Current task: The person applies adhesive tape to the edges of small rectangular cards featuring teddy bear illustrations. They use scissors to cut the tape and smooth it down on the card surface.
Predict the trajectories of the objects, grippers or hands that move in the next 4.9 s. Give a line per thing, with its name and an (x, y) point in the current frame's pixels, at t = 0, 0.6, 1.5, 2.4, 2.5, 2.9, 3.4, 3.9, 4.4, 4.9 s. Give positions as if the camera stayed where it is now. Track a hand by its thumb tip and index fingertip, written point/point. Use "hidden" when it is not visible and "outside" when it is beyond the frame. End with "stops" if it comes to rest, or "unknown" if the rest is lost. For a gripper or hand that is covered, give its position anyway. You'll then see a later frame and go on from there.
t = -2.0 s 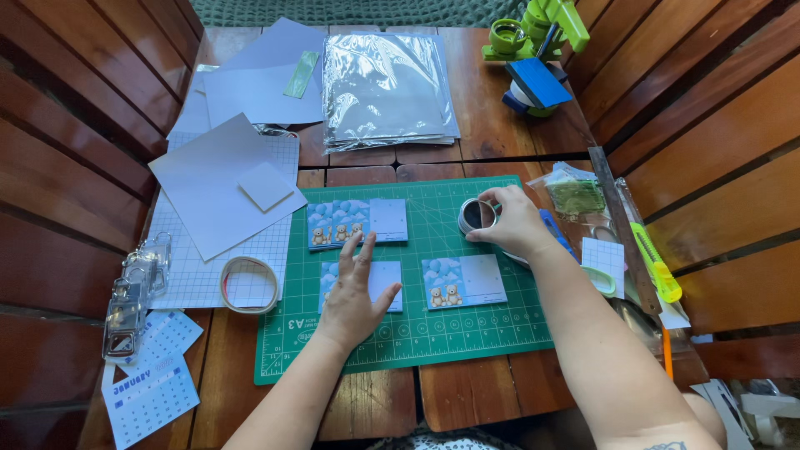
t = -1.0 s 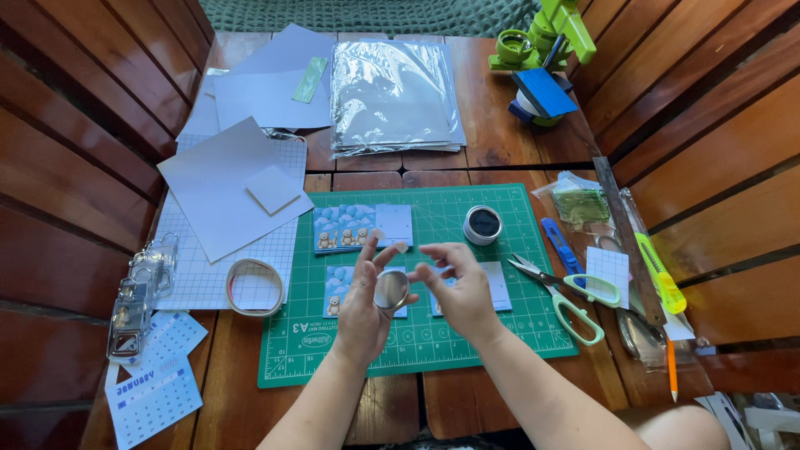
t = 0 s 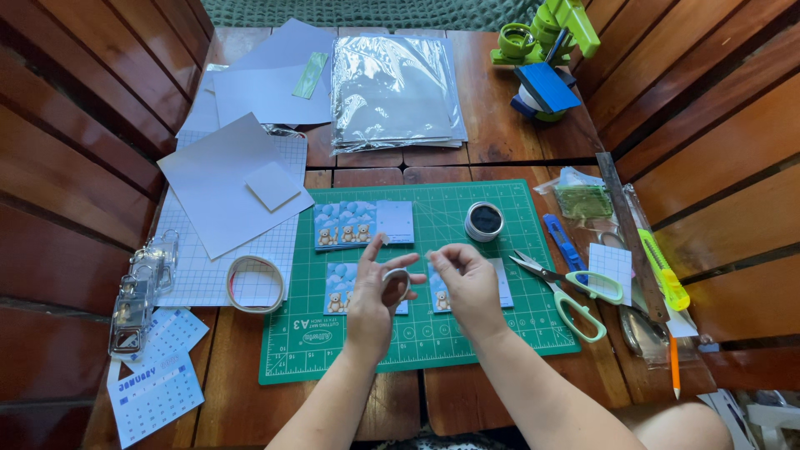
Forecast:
round button magnet: (395, 288) (400, 277) (413, 280) (415, 278) (413, 278) (403, 279) (400, 286) (409, 284) stops
small piece of double-sided tape: (382, 238) (364, 235) (391, 249) (396, 244) (393, 242) (381, 237) (384, 243) (392, 250) (380, 248) (382, 248)
left hand: (371, 264)/(378, 237) (386, 280)/(360, 236) (398, 280)/(386, 246) (406, 285)/(391, 242) (411, 287)/(389, 240) (406, 283)/(374, 234) (407, 289)/(380, 235) (418, 295)/(389, 242) (406, 283)/(376, 245) (408, 285)/(379, 246)
right hand: (430, 252)/(430, 256) (424, 276)/(441, 255) (422, 263)/(432, 249) (440, 256)/(435, 257) (442, 257)/(439, 258) (417, 285)/(433, 270) (423, 291)/(438, 287) (428, 283)/(446, 276) (430, 265)/(427, 268) (417, 263)/(417, 268)

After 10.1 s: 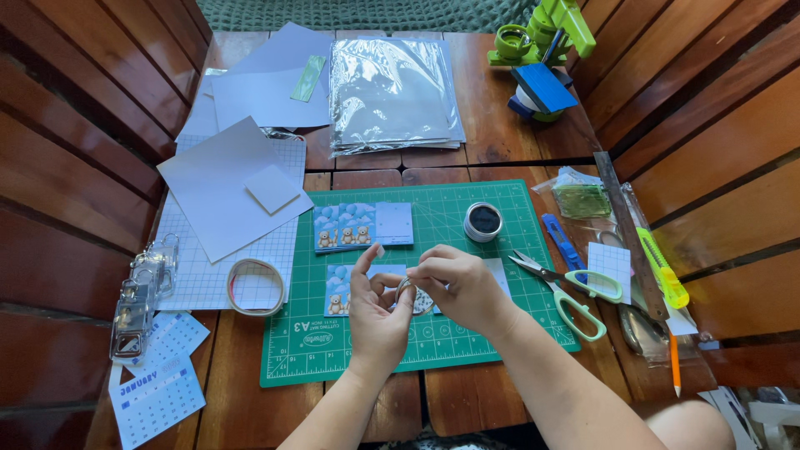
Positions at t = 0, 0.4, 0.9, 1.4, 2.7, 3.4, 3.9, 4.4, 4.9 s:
left hand: (412, 287)/(380, 248) (412, 288)/(379, 249) (417, 292)/(395, 253) (413, 292)/(399, 260) (412, 290)/(398, 258) (417, 285)/(385, 246) (415, 288)/(380, 239) stops
right hand: (415, 278)/(410, 279) (428, 267)/(421, 259) (427, 282)/(419, 277) (427, 283)/(419, 279) (425, 274)/(423, 276) (424, 269)/(426, 265) (418, 275)/(416, 267) (417, 274)/(417, 268) (426, 271)/(416, 256)

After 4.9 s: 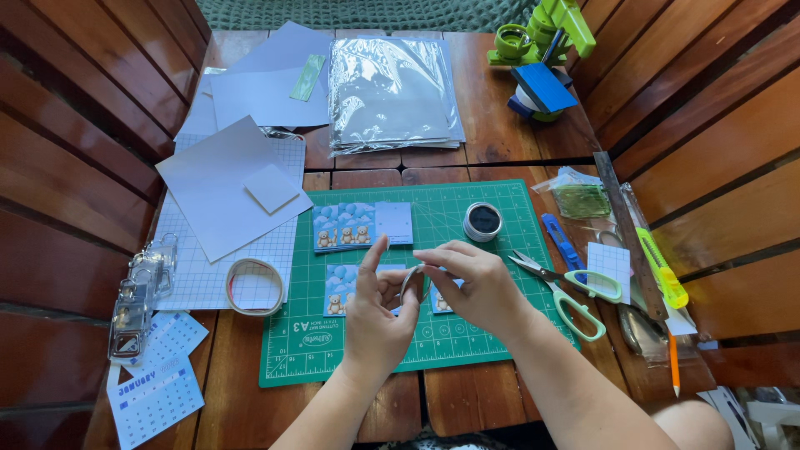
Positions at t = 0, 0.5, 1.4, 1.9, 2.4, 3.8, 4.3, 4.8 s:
round button magnet: (411, 285) (412, 286) (429, 279) (427, 272) (411, 264) (432, 269) (493, 316) (475, 316)
small piece of double-sided tape: (386, 241) (389, 242) (395, 242) (389, 239) (380, 241) (401, 245) (473, 264) (466, 266)
left hand: (419, 287)/(384, 238) (421, 288)/(388, 240) (418, 282)/(388, 239) (418, 274)/(385, 238) (400, 266)/(376, 241) (423, 270)/(396, 243) (486, 314)/(472, 261) (476, 309)/(463, 263)
right hand: (427, 270)/(416, 255) (427, 266)/(423, 266) (449, 264)/(447, 250) (466, 289)/(455, 289) (786, 371)/(799, 353) outside (487, 354)/(496, 276) (476, 354)/(486, 318)

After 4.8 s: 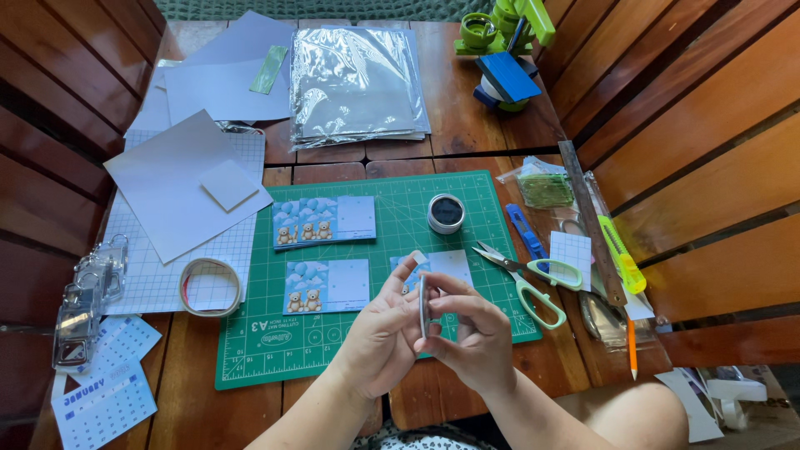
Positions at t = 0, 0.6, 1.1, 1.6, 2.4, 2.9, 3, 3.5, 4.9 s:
round button magnet: (424, 307) (426, 309) (433, 308) (482, 277) (453, 265) stops
left hand: (425, 300)/(417, 255) (424, 303)/(416, 258) (431, 302)/(418, 262) (421, 281)/(403, 229) (428, 279)/(414, 224) (431, 283)/(413, 224) (431, 283)/(413, 224) stops
right hand: (421, 346)/(431, 309) (427, 353)/(430, 295) (434, 346)/(439, 296) (477, 298)/(477, 269) (455, 286)/(450, 262) stops

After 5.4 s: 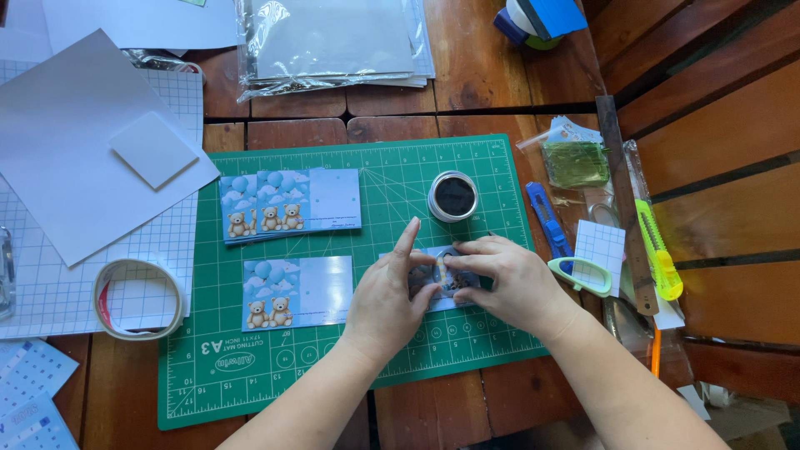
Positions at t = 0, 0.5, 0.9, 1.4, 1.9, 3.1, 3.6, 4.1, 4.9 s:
round button magnet: (455, 274) (455, 273) (455, 271) (456, 272) (450, 268) (450, 270) (452, 274) (457, 261) (437, 274)
blue teddy bear card: (431, 280) (431, 280) (431, 280) (431, 280) (431, 280) (431, 280) (431, 282) (436, 279) (407, 258)
left hand: (436, 290)/(411, 220) (435, 289)/(411, 219) (437, 288)/(418, 220) (437, 287)/(420, 220) (407, 273)/(394, 219) (423, 309)/(408, 210) (416, 262)/(374, 204) (410, 270)/(372, 201) (426, 300)/(395, 238)
right hand: (454, 296)/(448, 264) (456, 297)/(448, 267) (460, 293)/(451, 272) (455, 289)/(452, 274) (455, 283)/(453, 271) (460, 284)/(451, 273) (466, 287)/(452, 273) (448, 261)/(444, 233) (443, 268)/(448, 256)

